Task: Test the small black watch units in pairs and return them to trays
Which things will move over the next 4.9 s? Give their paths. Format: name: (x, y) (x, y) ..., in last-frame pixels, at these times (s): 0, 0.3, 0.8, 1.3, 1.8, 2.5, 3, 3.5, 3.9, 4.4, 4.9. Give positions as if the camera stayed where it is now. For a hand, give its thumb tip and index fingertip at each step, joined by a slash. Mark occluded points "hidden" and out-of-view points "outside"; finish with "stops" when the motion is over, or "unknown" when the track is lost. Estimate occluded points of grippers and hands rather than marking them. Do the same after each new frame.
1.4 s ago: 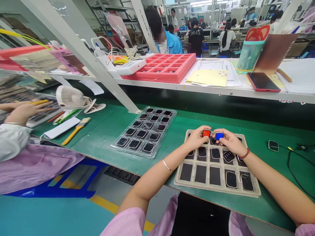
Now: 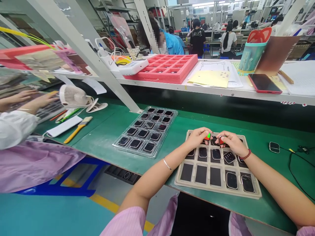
small black smartwatch unit: (208, 136) (208, 134) (208, 133) (208, 135) (210, 136) (210, 136) (208, 134) (208, 134) (207, 133) (207, 131) (201, 124)
small black smartwatch unit: (222, 140) (222, 137) (222, 136) (222, 137) (224, 137) (223, 137) (222, 136) (221, 136) (220, 135) (220, 134) (229, 125)
left hand: (210, 131)/(212, 133) (210, 133)/(212, 131) (211, 139)/(213, 131) (211, 139)/(213, 131) (212, 138)/(215, 131) (212, 139)/(215, 130) (210, 132)/(213, 130) (211, 138)/(213, 130) (210, 140)/(212, 130) (211, 139)/(211, 125) (197, 120)/(209, 126)
right hand: (219, 137)/(216, 138) (220, 137)/(216, 133) (219, 140)/(216, 132) (219, 141)/(217, 133) (220, 137)/(219, 136) (221, 137)/(219, 134) (221, 141)/(218, 133) (221, 141)/(217, 132) (220, 140)/(216, 132) (219, 140)/(217, 126) (233, 124)/(223, 127)

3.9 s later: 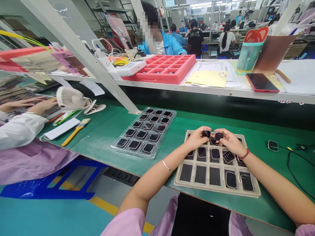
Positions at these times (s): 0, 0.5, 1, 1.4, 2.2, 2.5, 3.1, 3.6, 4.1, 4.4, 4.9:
small black smartwatch unit: (206, 134) (206, 132) (201, 125) (203, 126) (208, 135) (208, 135) (209, 135) (208, 137) (209, 135) (209, 136) (206, 130)
small black smartwatch unit: (219, 136) (219, 134) (228, 126) (226, 127) (223, 136) stops
left hand: (209, 140)/(212, 131) (210, 139)/(210, 126) (197, 121)/(208, 127) (202, 124)/(208, 127) (211, 138)/(214, 130) (212, 139)/(214, 130) (212, 138)/(214, 132) (212, 136)/(214, 134) (212, 140)/(214, 132) (211, 139)/(215, 132) (210, 138)/(211, 126)
right hand: (219, 141)/(215, 132) (219, 141)/(217, 127) (232, 124)/(222, 127) (229, 126)/(222, 127) (219, 140)/(218, 134) (219, 139)/(218, 134) (219, 139)/(217, 134) (220, 138)/(217, 134) (219, 140)/(217, 134) stops

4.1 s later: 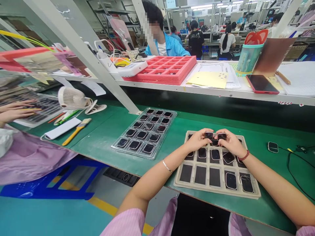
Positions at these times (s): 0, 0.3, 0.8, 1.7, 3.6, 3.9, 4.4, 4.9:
small black smartwatch unit: (209, 136) (209, 136) (206, 131) (187, 211) (195, 141) (210, 138) (209, 138) (206, 135)
small black smartwatch unit: (222, 136) (222, 138) (222, 137) (222, 155) hidden (224, 131) (225, 130) (218, 132)
left hand: (211, 140)/(214, 132) (211, 139)/(214, 132) (210, 138)/(211, 127) outside/(210, 187) (187, 158)/(198, 132) (214, 145)/(215, 132) (211, 144)/(214, 133) (208, 142)/(211, 133)
right hand: (219, 140)/(217, 134) (219, 141)/(217, 136) (220, 142)/(217, 134) (229, 153)/(216, 146) unknown

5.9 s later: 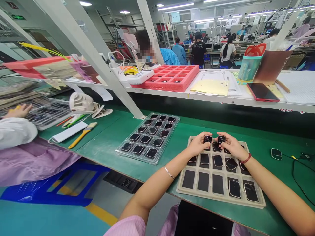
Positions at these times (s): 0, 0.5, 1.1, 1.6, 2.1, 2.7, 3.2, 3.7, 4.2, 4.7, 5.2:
small black smartwatch unit: (208, 139) (210, 138) (213, 140) (213, 141) (213, 141) (208, 139) (209, 144) (190, 178) (189, 176) stops
small black smartwatch unit: (221, 139) (221, 137) (219, 141) (218, 142) (219, 141) (221, 141) (222, 144) (204, 176) stops
small black smartwatch unit: (235, 188) (235, 188) (235, 188) (235, 188) (235, 188) (235, 188) (235, 188) (235, 188) (235, 186) (219, 158) (216, 146)
small black smartwatch unit: (251, 191) (251, 191) (251, 191) (251, 191) (251, 191) (251, 191) (251, 191) (251, 191) (252, 191) (257, 176) (227, 148)
left hand: (211, 145)/(212, 136) (211, 140)/(212, 131) (212, 142)/(212, 135) (213, 143)/(213, 136) (212, 142)/(213, 136) (208, 146)/(212, 136) (211, 141)/(213, 139) (191, 170)/(192, 173) (238, 196)/(238, 183) (225, 166)/(227, 161) (215, 149)/(219, 139)
right hand: (221, 144)/(217, 134) (222, 139)/(219, 130) (219, 145)/(215, 137) (219, 145)/(215, 137) (220, 145)/(216, 136) (223, 147)/(216, 137) (221, 142)/(219, 141) (207, 173)/(206, 175) (257, 193)/(255, 188) (258, 182)/(261, 177) (228, 150)/(224, 141)

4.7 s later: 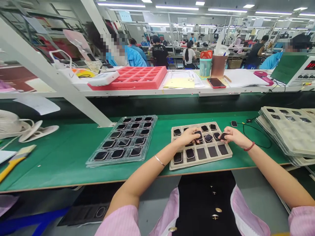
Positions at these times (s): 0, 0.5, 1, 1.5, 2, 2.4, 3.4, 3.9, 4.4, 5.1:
small black smartwatch unit: (198, 135) (194, 128) (191, 126) (194, 127) stops
small black smartwatch unit: (223, 136) (201, 126) (199, 125) (204, 125) stops
left hand: (202, 136)/(203, 134) (193, 127)/(195, 122) (191, 124)/(193, 121) (196, 122)/(197, 124) (193, 124)/(194, 120) (194, 123)/(195, 121) (194, 131)/(195, 123) (195, 130)/(194, 120) (195, 126)/(194, 122) (194, 127)/(195, 123)
right hand: (223, 138)/(224, 136) (202, 125)/(198, 121) (201, 124)/(197, 122) (203, 122)/(200, 122) (202, 128)/(199, 122) (202, 127)/(199, 122) (201, 128)/(198, 122) (201, 129)/(198, 122) (201, 126)/(198, 123) (202, 125)/(198, 123)

